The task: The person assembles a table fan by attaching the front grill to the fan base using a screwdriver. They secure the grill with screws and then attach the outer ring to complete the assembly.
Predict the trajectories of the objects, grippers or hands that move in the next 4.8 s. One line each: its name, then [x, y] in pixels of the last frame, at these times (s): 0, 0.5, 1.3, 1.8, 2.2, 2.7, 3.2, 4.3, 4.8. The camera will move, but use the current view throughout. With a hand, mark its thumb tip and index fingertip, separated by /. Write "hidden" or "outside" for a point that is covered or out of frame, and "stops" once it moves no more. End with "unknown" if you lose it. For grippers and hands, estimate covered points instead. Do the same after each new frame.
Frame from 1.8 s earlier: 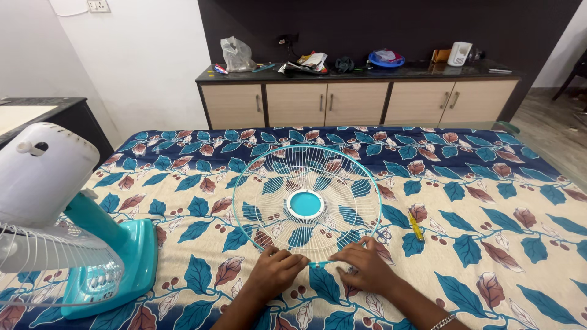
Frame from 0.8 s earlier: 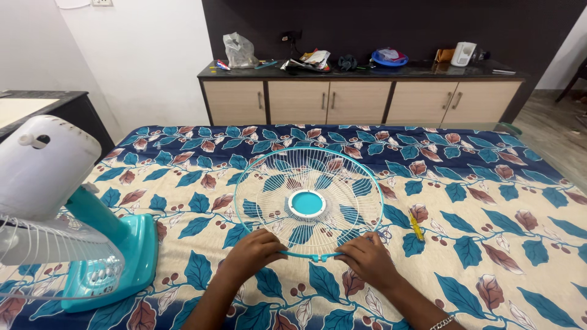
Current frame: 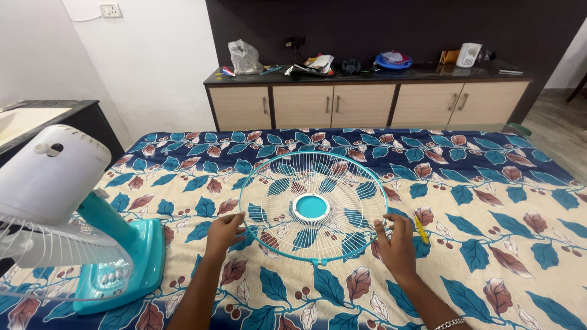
round wire fan grill with teal rim: [312, 207] [312, 207] [312, 207] [315, 207] [314, 205] [316, 197] stops
yellow screwdriver: [420, 227] [420, 227] [417, 221] [398, 212] [361, 232] [341, 256] [329, 254] [322, 249] [324, 248]
left hand: [243, 213]/[240, 217] [246, 212]/[241, 213] [243, 205]/[240, 202] [266, 222]/[258, 208] [281, 253]/[283, 248] [292, 257]/[294, 242] [301, 251]/[299, 240] [295, 246]/[292, 239] [296, 245]/[293, 239]
right hand: [375, 223]/[384, 216] [382, 220]/[387, 218] [416, 225]/[424, 223] [398, 217]/[396, 214] [370, 239]/[366, 232] [343, 265]/[345, 254] [328, 263]/[328, 251] [324, 259]/[326, 246] [326, 261]/[333, 240]

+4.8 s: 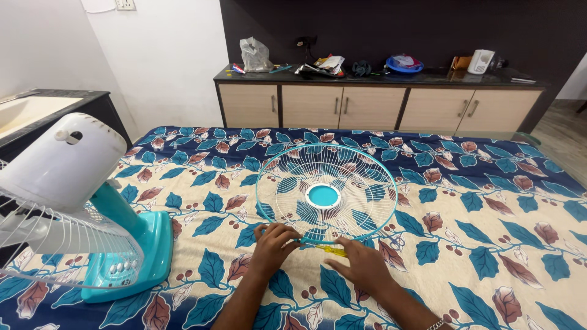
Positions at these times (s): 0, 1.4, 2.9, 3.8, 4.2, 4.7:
right hand: [331, 263]/[339, 242] [332, 260]/[339, 250] [329, 264]/[337, 251] [332, 258]/[340, 256] [331, 256]/[334, 248] [330, 259]/[335, 253]

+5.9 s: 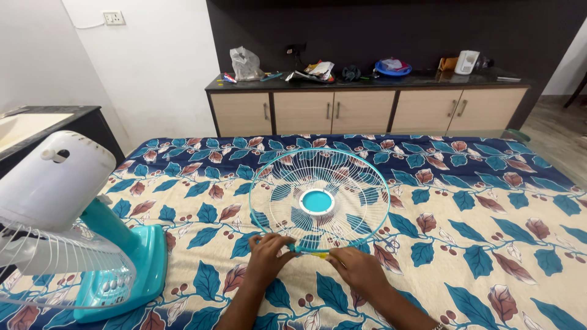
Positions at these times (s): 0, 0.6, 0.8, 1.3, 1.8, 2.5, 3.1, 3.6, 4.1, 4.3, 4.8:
yellow screwdriver: [320, 255] [322, 255] [319, 255] [320, 256] [323, 256] [324, 259] [409, 249] [443, 260] [434, 267] stops
left hand: [298, 256]/[293, 243] [298, 255]/[291, 243] [298, 255]/[292, 243] [299, 256]/[293, 246] [300, 257]/[295, 246] [302, 257]/[296, 246] [282, 250]/[285, 243] [306, 250]/[312, 249] [295, 252]/[296, 245] [282, 247]/[286, 242] [228, 221]/[227, 213]
right hand: [328, 261]/[332, 252] [329, 261]/[334, 253] [329, 263]/[335, 260] [330, 263]/[335, 257] [330, 265]/[333, 258] [333, 258]/[337, 263] [408, 254]/[417, 250] [437, 267]/[452, 257] [363, 258]/[357, 237] [351, 260]/[345, 245] [323, 261]/[322, 236]

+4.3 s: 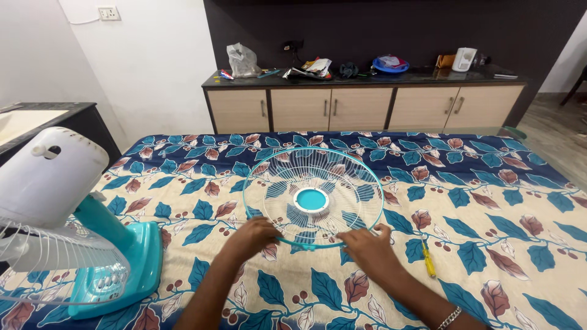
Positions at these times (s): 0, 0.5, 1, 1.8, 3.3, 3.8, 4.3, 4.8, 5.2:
round wire fan grill with teal rim: [312, 199] [305, 193] [305, 206] stops
left hand: [276, 240]/[280, 234] [222, 214]/[220, 206] [282, 265]/[284, 248] [261, 262]/[268, 251] [263, 256]/[266, 252] [284, 276]/[288, 258] [264, 260]/[268, 254] [287, 272]/[292, 257] [279, 262]/[279, 258]
right hand: [345, 251]/[339, 236] [317, 253]/[316, 228] [307, 265]/[308, 254] [316, 273]/[310, 258] [316, 277]/[310, 258] [314, 275]/[311, 262] [307, 280]/[302, 253] [322, 270]/[318, 259] [323, 265]/[321, 257]

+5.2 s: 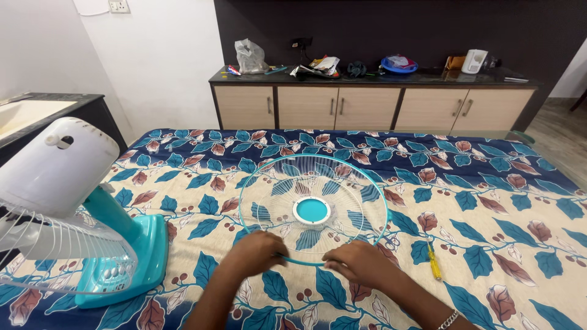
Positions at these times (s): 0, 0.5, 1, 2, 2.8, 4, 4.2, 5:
round wire fan grill with teal rim: [313, 210] [313, 211] [312, 211] [397, 178] [521, 237] stops
white and teal table fan body: [85, 208] [85, 208] [85, 208] [85, 208] [85, 208] [68, 211] [59, 217] [208, 182]
left hand: [284, 264]/[284, 260] [297, 276]/[303, 263] [274, 277]/[282, 246] [291, 237]/[293, 227] [230, 225]/[226, 223] [73, 221]/[88, 212] [75, 218]/[77, 210] [154, 188]/[150, 182]
right hand: [328, 268]/[326, 260] [322, 275]/[322, 268] [336, 286]/[328, 250] [411, 241]/[408, 233] [484, 274]/[483, 253] [126, 300]/[137, 224] [108, 328]/[124, 198] [318, 158]/[322, 137]

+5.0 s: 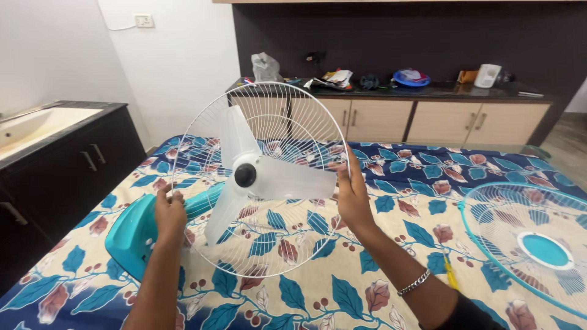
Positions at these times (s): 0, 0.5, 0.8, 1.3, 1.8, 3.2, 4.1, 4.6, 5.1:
round wire fan grill with teal rim: [541, 249] [541, 249] [541, 249] [541, 249] [541, 249] [581, 195] [366, 220] [333, 217] [340, 204]
white and teal table fan body: [234, 185] [282, 177] [310, 188] [321, 203] [311, 201] stops
left hand: [179, 191]/[174, 185] [208, 172]/[205, 163] [245, 174]/[245, 164] [262, 188]/[261, 179] [258, 182]/[258, 176] [328, 201]/[321, 188] [270, 161]/[275, 176] [236, 193]/[243, 188] [255, 193]/[250, 180]
right hand: [341, 165]/[344, 144] [410, 181]/[412, 161] [431, 211]/[434, 195] [425, 228]/[428, 215] [438, 236]/[454, 224] [569, 185]/[562, 191] [436, 124]/[421, 136] [432, 235]/[425, 221] [440, 209]/[429, 194]

